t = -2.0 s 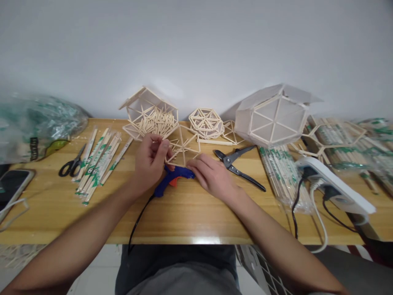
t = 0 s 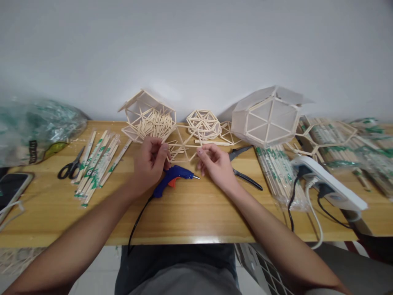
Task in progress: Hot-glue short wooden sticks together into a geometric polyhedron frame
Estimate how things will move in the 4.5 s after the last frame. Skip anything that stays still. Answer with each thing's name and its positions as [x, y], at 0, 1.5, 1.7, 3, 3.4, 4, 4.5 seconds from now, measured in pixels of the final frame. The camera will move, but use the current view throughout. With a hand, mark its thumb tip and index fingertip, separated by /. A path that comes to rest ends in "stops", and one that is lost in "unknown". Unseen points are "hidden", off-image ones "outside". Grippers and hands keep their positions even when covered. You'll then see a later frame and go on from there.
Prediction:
hexagonal wooden stick frame with spokes: [183, 145] [181, 143] [181, 144] [200, 154] [199, 152] [194, 145] [195, 149]
left hand: [167, 147]/[164, 149] [164, 147]/[162, 147] [164, 147]/[162, 148] [192, 168]/[194, 174] [183, 151]/[180, 160] [178, 146]/[175, 154] [179, 147]/[176, 154]
right hand: [196, 149]/[197, 152] [202, 143]/[203, 154] [201, 145]/[200, 147] [193, 161]/[193, 160] [200, 152]/[201, 154] [218, 134]/[221, 145] [202, 148]/[200, 145]

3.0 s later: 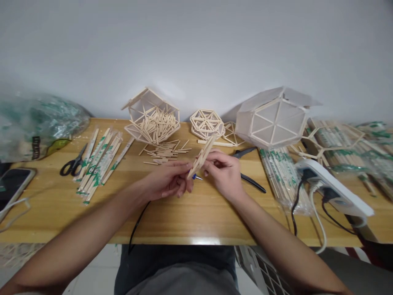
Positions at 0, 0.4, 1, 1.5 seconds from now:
hexagonal wooden stick frame with spokes: [203, 154] [203, 152] [197, 145] [199, 149]
left hand: [196, 169]/[197, 175] [187, 151]/[183, 160] [181, 145]/[178, 154] [182, 146]/[179, 154]
right hand: [196, 162]/[197, 160] [204, 153]/[204, 154] [222, 134]/[224, 146] [205, 149]/[204, 145]

